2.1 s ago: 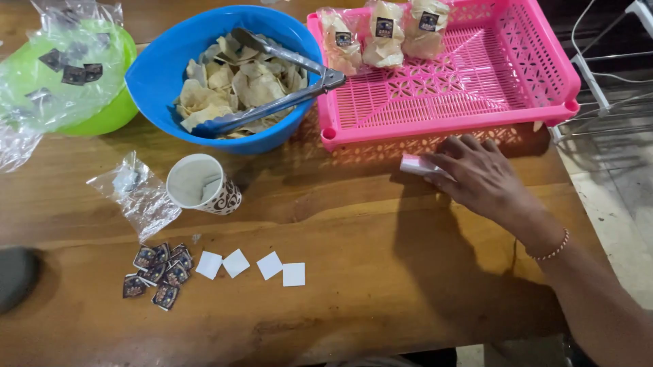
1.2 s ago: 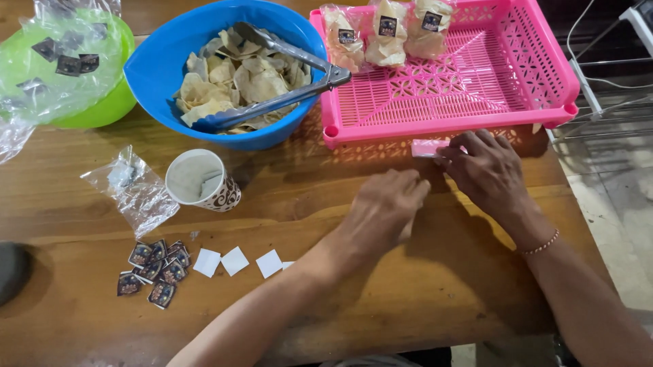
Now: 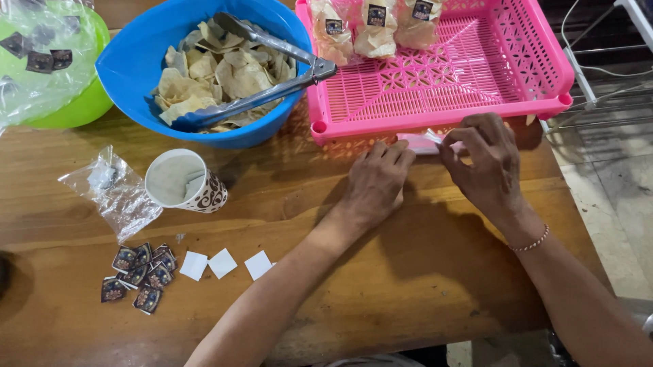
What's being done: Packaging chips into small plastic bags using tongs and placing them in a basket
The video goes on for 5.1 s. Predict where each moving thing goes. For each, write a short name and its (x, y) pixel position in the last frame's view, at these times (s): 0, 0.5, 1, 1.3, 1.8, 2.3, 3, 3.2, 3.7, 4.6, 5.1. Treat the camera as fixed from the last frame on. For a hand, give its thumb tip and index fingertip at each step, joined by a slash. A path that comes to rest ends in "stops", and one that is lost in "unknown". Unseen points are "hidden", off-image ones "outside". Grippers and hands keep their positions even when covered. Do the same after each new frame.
small clear plastic bag: (441, 141) (481, 106) (459, 53) (407, 31) (359, 93) (375, 140) (405, 107) (381, 114) (386, 96) (390, 140) (392, 109)
folded stack of plastic bags: (426, 145) (430, 143) (409, 143) stops
left hand: (396, 180)/(409, 160) (393, 172)/(410, 153) (431, 116)/(407, 77) (379, 78)/(376, 81) (363, 89)/(349, 79) (370, 97)/(361, 67) (346, 72)/(346, 70) (345, 67)/(333, 79) (393, 89)/(358, 96) (384, 89)/(363, 95) (380, 113)/(393, 95)
right hand: (445, 142)/(450, 142) (503, 102)/(495, 109) (501, 49)/(465, 83) (451, 36)/(437, 91) (388, 89)/(384, 43) (400, 128)/(380, 123) (444, 101)/(432, 95) (433, 110)/(423, 114) (404, 84)/(411, 89) (417, 89)/(424, 104) (408, 92)/(407, 90)

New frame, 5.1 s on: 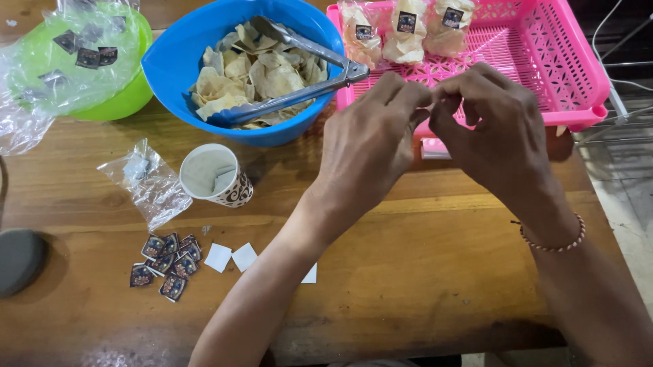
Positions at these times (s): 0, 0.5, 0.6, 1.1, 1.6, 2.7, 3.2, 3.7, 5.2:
small clear plastic bag: (422, 117) (427, 86) (417, 76) (430, 76) (412, 71) (428, 87) (439, 101) (419, 87) (428, 87)
left hand: (410, 120)/(425, 103) (396, 108)/(408, 94) (409, 105)/(421, 96) (399, 102)/(404, 94) (409, 87)/(408, 79) (412, 88)/(409, 95) (420, 91)/(414, 115) (410, 86)/(400, 117) (391, 103)/(401, 92)
right hand: (439, 101)/(438, 99) (457, 92)/(455, 90) (443, 104)/(453, 87) (454, 90)/(464, 103) (425, 103)/(432, 96) (442, 88)/(442, 102) (471, 80)/(459, 102) (425, 102)/(434, 82) (446, 91)/(457, 81)

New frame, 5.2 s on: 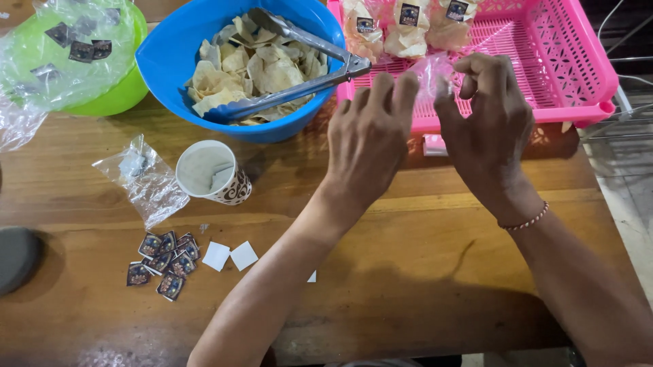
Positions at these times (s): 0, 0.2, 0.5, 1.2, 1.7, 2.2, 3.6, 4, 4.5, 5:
small clear plastic bag: (431, 80) (420, 80) (418, 87) (419, 101) (448, 89) (425, 100) (398, 184) (400, 177) (406, 169) (397, 177)
left hand: (392, 96)/(403, 85) (362, 115)/(383, 99) (370, 120)/(380, 100) (376, 116)/(392, 84) (405, 111)/(417, 91) (375, 109)/(396, 77) (417, 163)/(417, 112) (420, 163)/(421, 146) (386, 161)/(401, 162) (399, 169)/(402, 164)
right hand: (448, 84)/(460, 73) (442, 84)/(450, 86) (442, 91)/(446, 92) (441, 107)/(431, 74) (460, 77)/(469, 46) (448, 97)/(444, 63) (433, 196)/(425, 189) (437, 195)/(441, 184) (435, 178)/(426, 148) (430, 177)/(424, 166)

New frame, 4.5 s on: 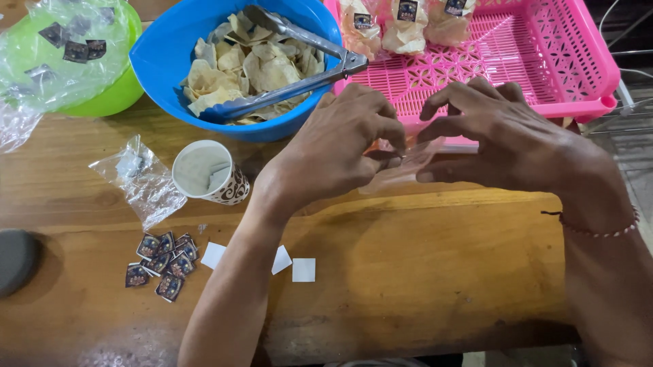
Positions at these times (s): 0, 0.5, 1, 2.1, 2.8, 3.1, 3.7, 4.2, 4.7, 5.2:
small clear plastic bag: (403, 166) (395, 174) (383, 180) (390, 150) (187, 29) (173, 29) (202, 39) (219, 46) (241, 57) (260, 63)
metal tongs: (296, 63) (296, 63) (296, 63) (296, 63) (290, 76) (285, 73) (328, 38) (332, 56) outside (409, 12)
pale yellow chip: hidden hidden hidden hidden hidden hidden hidden (287, 80) (312, 10) (306, 32)
left hand: (383, 158)/(398, 159) (396, 166)/(399, 160) (401, 164)/(389, 155) (408, 170)/(431, 144) (223, 53)/(227, 33) (207, 44)/(214, 31) (237, 50)/(246, 34) (250, 53)/(253, 46) (261, 73)/(254, 44) (264, 85)/(256, 74)
right hand: (432, 174)/(423, 144) (427, 174)/(422, 163) (429, 176)/(425, 164) (466, 142)/(441, 106) (275, 122)/(296, 31) (269, 115)/(286, 26) (339, 58)/(369, 53) (360, 59)/(370, 59) (432, 19)/(428, 22) (447, 30)/(436, 16)

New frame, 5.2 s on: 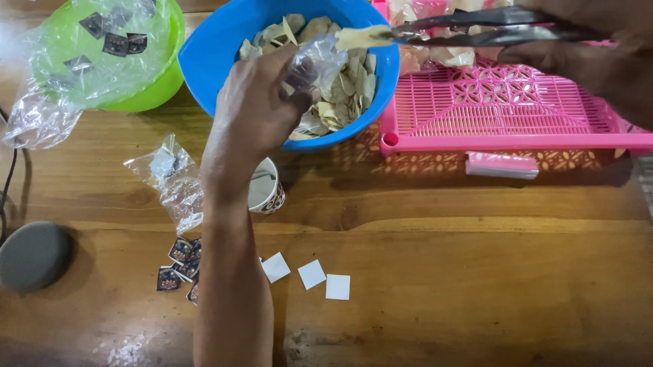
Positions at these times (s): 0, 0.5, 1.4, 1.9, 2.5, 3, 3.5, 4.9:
small clear plastic bag: (314, 71) (340, 93) (258, 45) (278, 51) (284, 59) (313, 64) (323, 68) (437, 109)
metal tongs: (480, 29) (420, 76) (475, 35) (380, 85) (391, 64) (408, 44) (430, 17) (541, 38)
pale yellow chip: (359, 39) (329, 98) (275, 38) (296, 45) (296, 63) (323, 94) (331, 109) hidden
pale yellow chip: hidden hidden hidden hidden (345, 69) (336, 61) (324, 49) hidden
left hand: (316, 95)/(310, 83) (324, 105)/(332, 103) (279, 28)/(268, 12) (299, 25)/(295, 14) (300, 32)/(300, 22) (340, 73)/(337, 50) (351, 79)/(353, 65) (459, 128)/(459, 116)
right hand: (517, 50)/(503, 32) (447, 98)/(451, 47) (476, 55)/(530, 21) (364, 115)/(425, 90) (393, 79)/(434, 80) unknown

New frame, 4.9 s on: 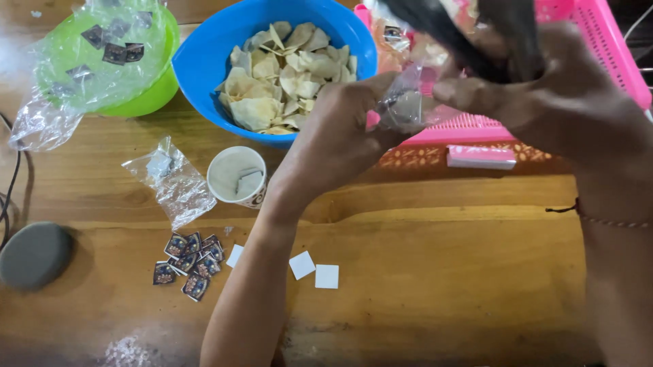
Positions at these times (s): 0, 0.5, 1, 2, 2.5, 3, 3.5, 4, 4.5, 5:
small clear plastic bag: (403, 104) (429, 164) (425, 167) (430, 168) (417, 172) (412, 170) (434, 187) (429, 214) (426, 214) (414, 214)
metal tongs: (480, 36) (453, 66) (469, 61) (406, 153) (431, 104) (442, 166) (463, 151) (464, 170) (464, 176) (474, 178)
left hand: (422, 120)/(422, 109) (423, 197)/(424, 151) (423, 210)/(414, 196) (409, 194)/(409, 173) (389, 180)/(397, 176) (401, 185)/(392, 193) (426, 211)/(411, 153) (424, 212)/(433, 168) (416, 200)/(411, 200) (406, 180)/(396, 189)
right hand: (443, 86)/(447, 80) (463, 135)/(482, 149) (448, 134)/(450, 143) (440, 186)/(471, 170) (455, 160)/(460, 169) (459, 196)/(449, 155) (471, 187)/(509, 189) (468, 203)/(519, 203) (465, 208)/(467, 210) (471, 206)/(448, 189)

